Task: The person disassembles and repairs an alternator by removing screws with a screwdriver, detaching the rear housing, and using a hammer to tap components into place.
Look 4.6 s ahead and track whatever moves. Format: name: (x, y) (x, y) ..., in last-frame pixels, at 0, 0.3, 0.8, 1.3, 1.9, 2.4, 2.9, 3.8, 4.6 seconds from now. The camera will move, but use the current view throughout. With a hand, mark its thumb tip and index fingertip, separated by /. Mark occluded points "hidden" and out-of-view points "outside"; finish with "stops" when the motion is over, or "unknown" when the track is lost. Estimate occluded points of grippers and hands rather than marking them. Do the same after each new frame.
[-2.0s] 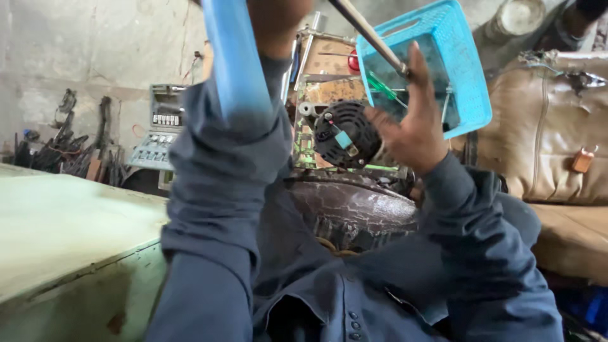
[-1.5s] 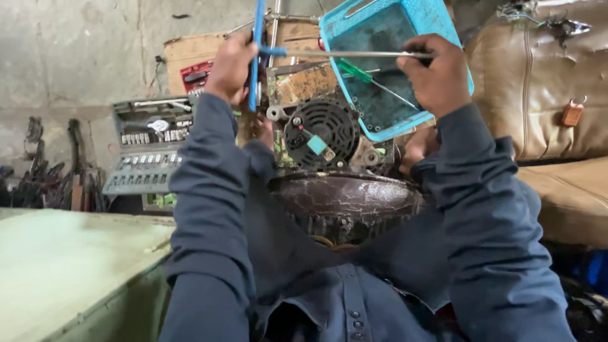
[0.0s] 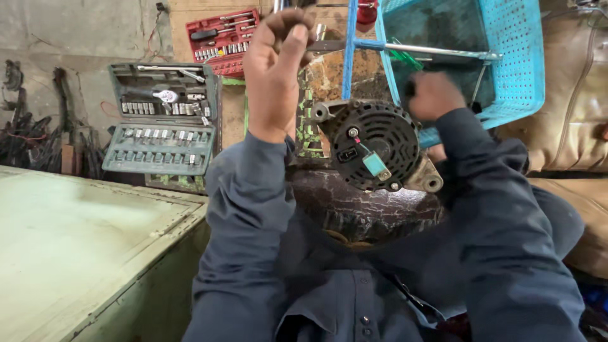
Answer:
small metal ring terminal: hidden (436, 79) (397, 124) (253, 44) (232, 38) hidden hidden hidden hidden
left hand: (300, 34)/(304, 24) (337, 61)/(343, 54) (388, 141)/(386, 117) (237, 47)/(235, 51) (213, 39)/(202, 47) (212, 36)/(211, 27) (221, 43)/(221, 30) (259, 53)/(262, 43) (258, 47)/(264, 40)
right hand: (408, 91)/(408, 82) (440, 90)/(455, 87) (407, 132)/(414, 139) (533, 64)/(535, 54) (409, 110)/(406, 98) (393, 112)/(393, 111) (396, 117)/(401, 105) (416, 117)/(420, 111) (400, 119)/(404, 124)

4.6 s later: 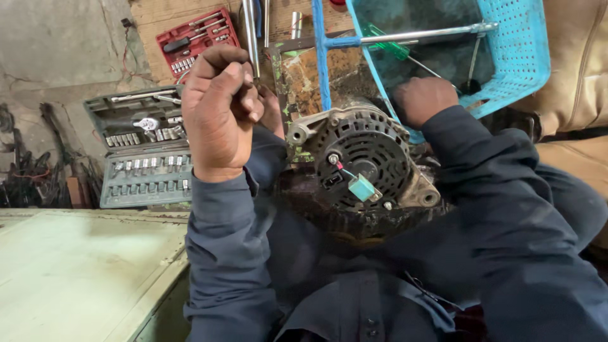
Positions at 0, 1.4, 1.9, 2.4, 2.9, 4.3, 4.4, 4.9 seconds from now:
small metal nut: hidden hidden hidden hidden (392, 137) (400, 208) (399, 207) (391, 205)
left hand: (231, 67)/(237, 56) (362, 145)/(353, 139) (369, 257)/(369, 239) (329, 123)/(331, 126) (373, 139)/(360, 142) (300, 114)/(302, 114) (307, 119)/(308, 116) (320, 134)/(315, 125)
right hand: (405, 99)/(410, 103) (508, 51)/(475, 74) (487, 69)/(472, 70) (443, 85)/(433, 79) (394, 153)/(399, 127) (405, 226)/(411, 199) stops

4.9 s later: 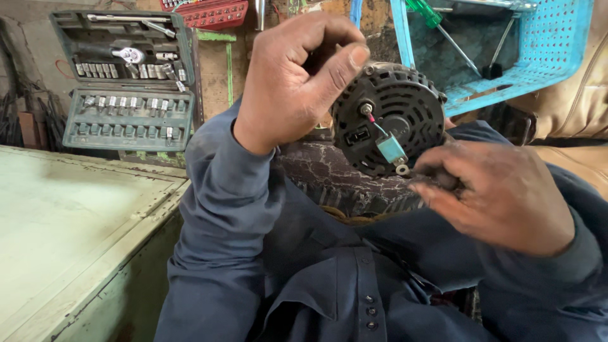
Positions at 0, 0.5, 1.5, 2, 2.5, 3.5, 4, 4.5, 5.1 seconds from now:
left hand: (363, 58)/(353, 54) (378, 74)/(364, 61) (377, 67)/(363, 58) (357, 47)/(351, 46) (352, 46)/(350, 42) (382, 88)/(366, 72) (377, 90)/(369, 74) (395, 146)/(386, 90) (396, 156)/(395, 94)
right hand: (414, 190)/(422, 165) (422, 174)/(433, 172) (419, 178)/(439, 177) (421, 189)/(430, 165) (413, 190)/(428, 173) (413, 176)/(432, 167) (404, 166)/(428, 155) (400, 181)/(425, 161) (397, 173)/(418, 159)

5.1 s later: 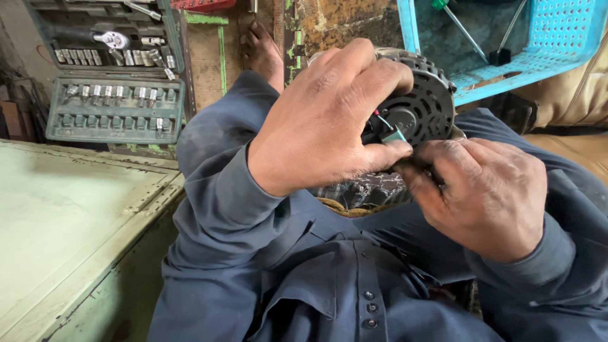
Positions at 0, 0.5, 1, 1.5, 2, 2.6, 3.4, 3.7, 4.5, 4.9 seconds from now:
alternator with black rear cover: (396, 109) (397, 111) (397, 110) (400, 112) (402, 118) (407, 123) (399, 146) stops
small metal ring terminal: hidden hidden hidden hidden hidden hidden hidden hidden (376, 232) (327, 220)
small metal nut: hidden hidden hidden hidden hidden hidden (435, 181) (423, 212) (432, 200) (437, 193)
left hand: (401, 151)/(403, 85) (404, 153)/(402, 89) (398, 153)/(398, 88) (395, 156)/(401, 91) (390, 159)/(411, 93) (399, 167)/(417, 95) (422, 212)/(414, 192) (418, 223)/(416, 215) (364, 207)/(380, 237) (305, 207)/(329, 205)
right hand: (401, 168)/(424, 154) (404, 181)/(430, 158) (403, 185)/(426, 162) (400, 178)/(430, 168) (430, 174)/(438, 151) (413, 190)/(440, 170) (452, 195)/(444, 174) (434, 226)/(435, 198) (391, 227)/(406, 209) (443, 203)/(450, 190)

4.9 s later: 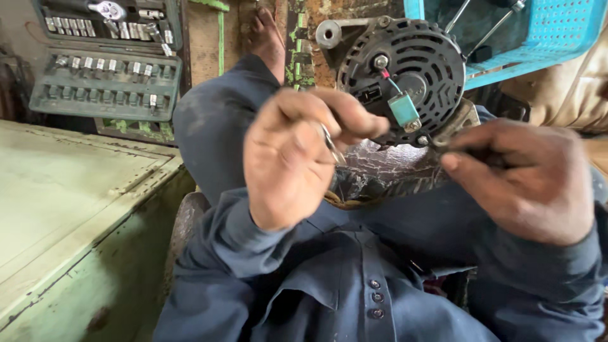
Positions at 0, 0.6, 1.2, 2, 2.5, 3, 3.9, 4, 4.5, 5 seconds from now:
alternator with black rear cover: (404, 81) (404, 81) (404, 81) (404, 81) (404, 81) (404, 81) (404, 81) (404, 81) (420, 72) (422, 65)
small metal nut: (438, 145) (429, 127) (427, 127) (419, 129) (422, 127) (418, 129) (435, 125) stops
left hand: (310, 127)/(333, 132) (326, 79)/(334, 74) (347, 92)/(349, 89) (393, 124)/(388, 67) (405, 141)/(418, 82) (413, 128)/(411, 81) (412, 130)/(417, 59) (403, 114)/(432, 78) (416, 116)/(405, 115) (412, 126)/(409, 128)
right hand: (443, 154)/(451, 141) (437, 130)/(445, 120) (436, 144)/(454, 109) (422, 137)/(437, 124) (438, 139)/(434, 122) (433, 135)/(432, 117) (452, 105)/(451, 88) (477, 85)/(476, 73) (421, 125)/(472, 55) (408, 139)/(458, 84)

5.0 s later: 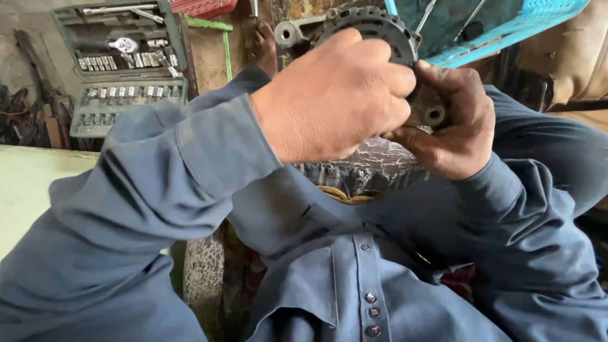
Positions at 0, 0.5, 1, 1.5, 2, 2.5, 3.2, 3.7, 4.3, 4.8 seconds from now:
alternator with black rear cover: (366, 66) (363, 68) (370, 62) (367, 66) (366, 69) (366, 69) (363, 68) (362, 67) (374, 64) (379, 66)
small metal nut: (388, 122) (388, 122) (388, 122) hidden hidden hidden hidden hidden (387, 111) (405, 124)
left hand: (379, 124)/(374, 126) (369, 132)/(369, 133) (351, 113)/(381, 89) (374, 110)/(363, 110) (375, 110)/(368, 107) (369, 115)/(363, 112) (367, 113)/(363, 111) (353, 109)/(337, 14) (373, 97)/(357, 18) (372, 110)/(331, 31)
right hand: (389, 135)/(428, 75) (385, 131)/(421, 74) (382, 144)/(427, 80) (394, 132)/(402, 119) (385, 132)/(397, 121) (387, 136)/(398, 127) (378, 135)/(392, 121) (374, 131)/(386, 117) (387, 115)/(395, 114) (448, 116)/(482, 75)

